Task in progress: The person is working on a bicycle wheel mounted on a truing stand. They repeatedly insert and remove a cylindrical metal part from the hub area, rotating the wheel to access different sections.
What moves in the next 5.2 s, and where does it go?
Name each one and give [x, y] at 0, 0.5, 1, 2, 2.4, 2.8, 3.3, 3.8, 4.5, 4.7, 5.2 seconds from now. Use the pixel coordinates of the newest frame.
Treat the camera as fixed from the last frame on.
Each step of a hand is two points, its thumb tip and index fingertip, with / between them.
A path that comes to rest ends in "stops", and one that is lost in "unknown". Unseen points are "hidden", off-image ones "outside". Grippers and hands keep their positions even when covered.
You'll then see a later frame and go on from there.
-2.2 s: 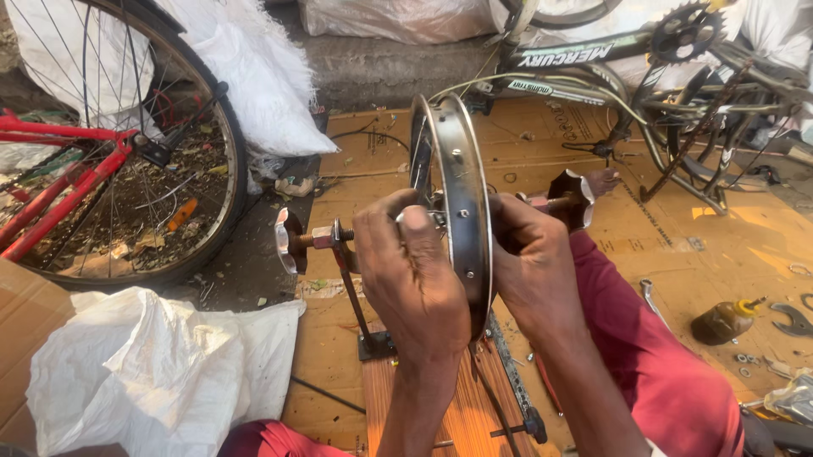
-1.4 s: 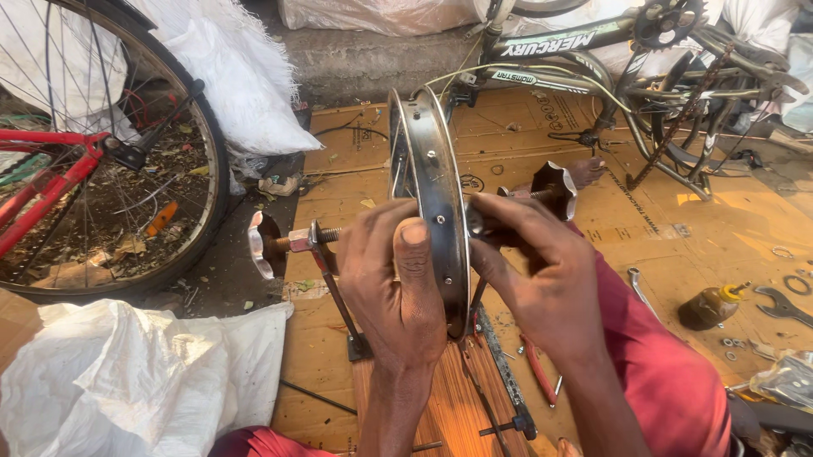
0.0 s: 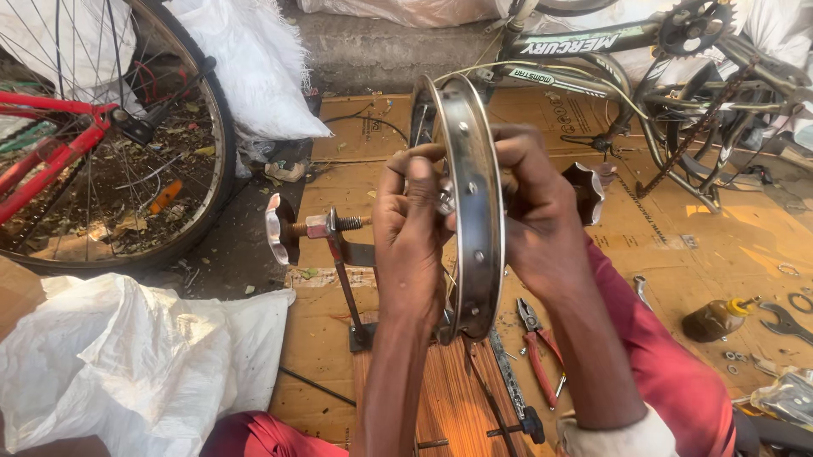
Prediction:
round silver spoke wrench: [446, 199] [439, 200] [438, 197] [445, 191] [447, 188] [441, 214] [445, 214] [449, 214] [443, 208] [436, 215] [437, 220]
left hand: [425, 164]/[446, 156] [411, 170]/[434, 170] [408, 179]/[452, 211] [428, 184]/[467, 194] [432, 189]/[457, 216] [422, 206]/[455, 195] [438, 193]/[471, 210] [437, 191]/[473, 206] [421, 203]/[459, 182] [403, 185]/[455, 208] [416, 218]/[448, 202]
right hand: [449, 218]/[469, 172] [444, 211]/[452, 169] [430, 210]/[444, 159] [456, 212]/[456, 158] [461, 226]/[462, 163] [439, 230]/[448, 164] [460, 241]/[456, 191] [475, 207]/[459, 174] [464, 231]/[464, 179] [440, 215]/[455, 194] [437, 216]/[442, 176]

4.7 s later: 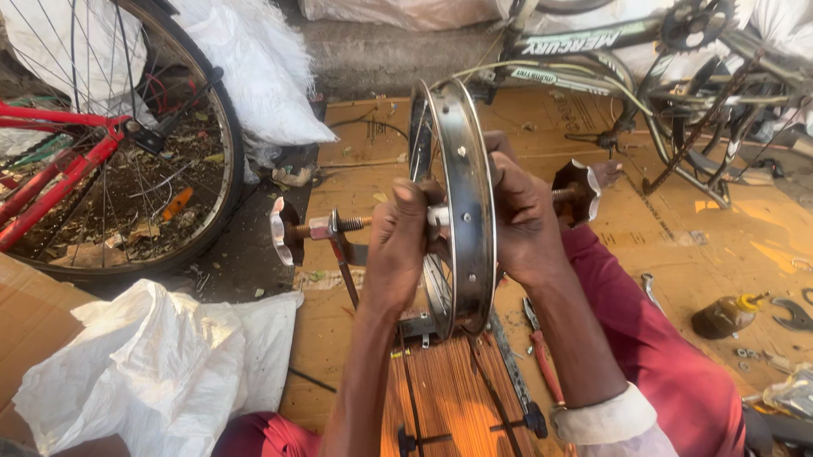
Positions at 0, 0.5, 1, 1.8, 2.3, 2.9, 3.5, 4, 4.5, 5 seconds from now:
round silver spoke wrench: [438, 216] [439, 221] [437, 204] [438, 217] [497, 179] [467, 196] [441, 212] [467, 200] [494, 187] hidden
left hand: [404, 187]/[457, 209] [418, 219]/[450, 203] [430, 211]/[458, 201] [426, 211]/[445, 207] [385, 180]/[396, 165] [419, 149]/[429, 179] [427, 142]/[431, 186] [418, 135]/[436, 168] [433, 147]/[419, 122] [431, 154]/[419, 128]
right hand: [443, 216]/[457, 195] [439, 217]/[444, 178] [490, 220]/[458, 193] [436, 238]/[448, 198] [485, 212]/[504, 187] [475, 215]/[452, 198] [461, 216]/[480, 211] [445, 214]/[487, 213] [482, 222]/[508, 175] [465, 222]/[460, 211]

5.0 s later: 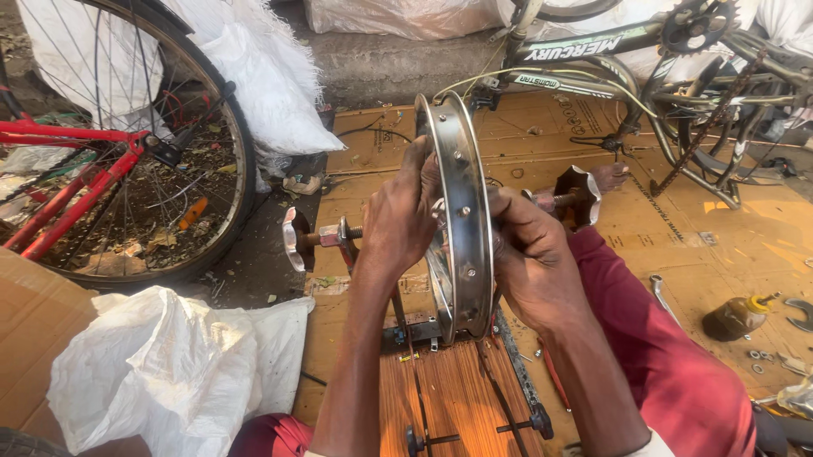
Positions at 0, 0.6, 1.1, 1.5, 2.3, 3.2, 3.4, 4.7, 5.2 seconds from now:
right hand: [469, 227]/[464, 216] [491, 283]/[489, 237] [479, 268]/[480, 236] [478, 260]/[485, 240] [470, 255]/[475, 237] [477, 258]/[479, 237] [478, 259]/[488, 235] [522, 267]/[525, 227] [507, 278]/[529, 225]

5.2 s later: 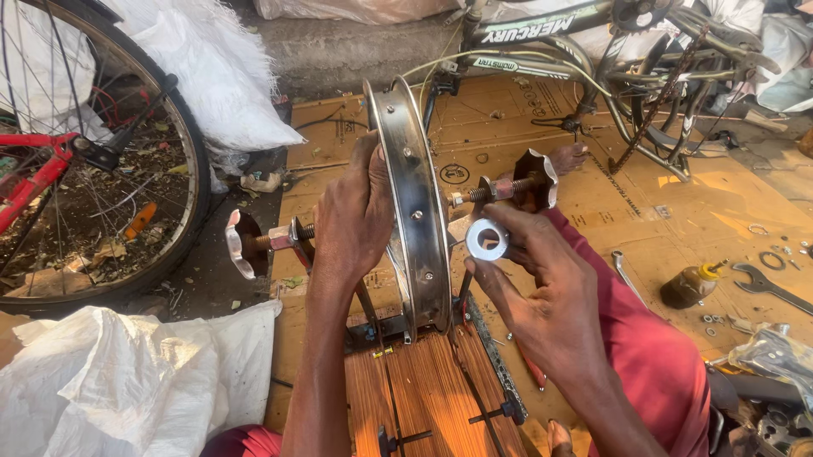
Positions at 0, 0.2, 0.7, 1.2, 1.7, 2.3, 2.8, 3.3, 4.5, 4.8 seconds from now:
small steel spoked bicycle wheel: [412, 209] [414, 208] [422, 207] [422, 206] [424, 208] [429, 210] [424, 207] stops
round silver spoke wrench: [486, 239] [465, 237] [402, 225] [404, 216] [406, 206] [410, 192] [404, 200] [403, 199] [408, 212] [405, 211]
left hand: [382, 149]/[376, 134] [377, 139]/[387, 168] [389, 141]/[396, 150] [383, 141]/[394, 168] [387, 132]/[391, 157] [404, 183]/[414, 160] [389, 143]/[394, 172] [398, 185]/[387, 159] [388, 205]/[431, 217] [387, 217]/[426, 203]
right hand: [473, 266]/[491, 211] [456, 266]/[469, 209] [442, 259]/[407, 216] [413, 223]/[421, 166] [446, 242]/[409, 182] [401, 221]/[408, 204] [431, 219]/[440, 211] [427, 232]/[398, 177] [429, 242]/[407, 182] [418, 227]/[424, 198]

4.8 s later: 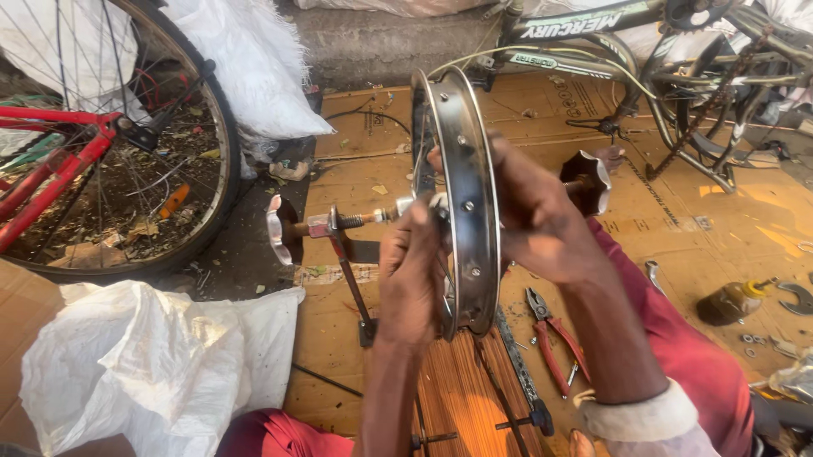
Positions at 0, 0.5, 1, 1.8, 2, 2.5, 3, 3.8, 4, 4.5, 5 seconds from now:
round silver spoke wrench: [440, 206] [436, 209] [433, 212] [422, 202] [424, 205] [427, 214] [431, 222] [438, 210] [437, 212] [434, 218] [407, 216]
left hand: [421, 211]/[460, 199] [419, 199]/[462, 207] [430, 224]/[438, 203] [394, 208]/[435, 197] [411, 177]/[453, 210] [397, 194]/[442, 206] [392, 210]/[445, 203] [423, 199]/[458, 204] [415, 203]/[457, 210] [402, 205]/[448, 183] [509, 258]/[432, 174]
right hand: [451, 223]/[460, 194] [448, 238]/[445, 169] [444, 216]/[436, 166] [430, 191]/[435, 166] [450, 234]/[436, 174] [436, 227]/[434, 164] [430, 244]/[429, 174] [452, 243]/[441, 166] [437, 240]/[435, 167] [434, 240]/[435, 172] [425, 204]/[431, 167]

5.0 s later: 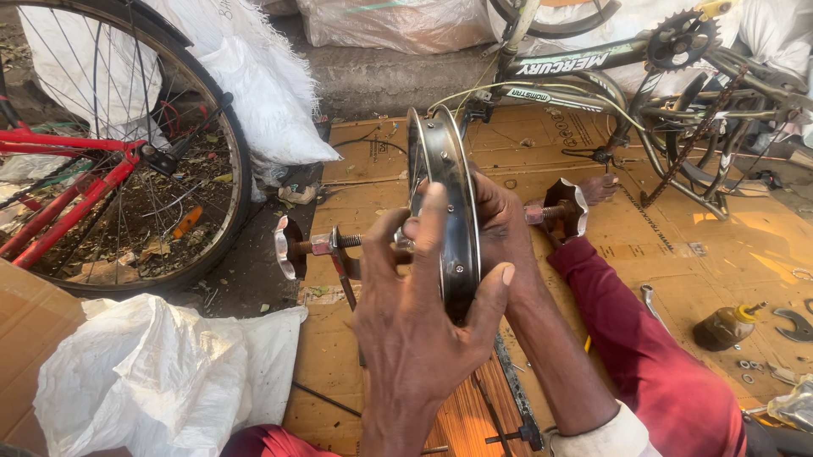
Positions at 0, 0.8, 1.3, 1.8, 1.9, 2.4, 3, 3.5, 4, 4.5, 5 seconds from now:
round silver spoke wrench: [404, 237] [426, 213] [425, 219] [426, 230] [426, 228] [427, 220] [429, 226] [429, 223] hidden hidden hidden
left hand: [498, 277]/[427, 199] [411, 232]/[440, 230] [389, 216]/[435, 210] [389, 228]/[442, 230] [397, 222]/[433, 248] [386, 223]/[432, 214] [410, 228]/[440, 221] [407, 218]/[437, 212] [382, 204]/[389, 197] [489, 259]/[423, 188] [431, 277]/[457, 212]
right hand: [420, 227]/[426, 193] [417, 232]/[426, 187] [417, 230]/[428, 198] [413, 241]/[421, 195] [427, 227]/[426, 187] [426, 219]/[428, 190] [426, 244]/[428, 195] [425, 241]/[434, 197] [459, 205]/[466, 194] [479, 246]/[464, 220] [478, 214]/[456, 213]

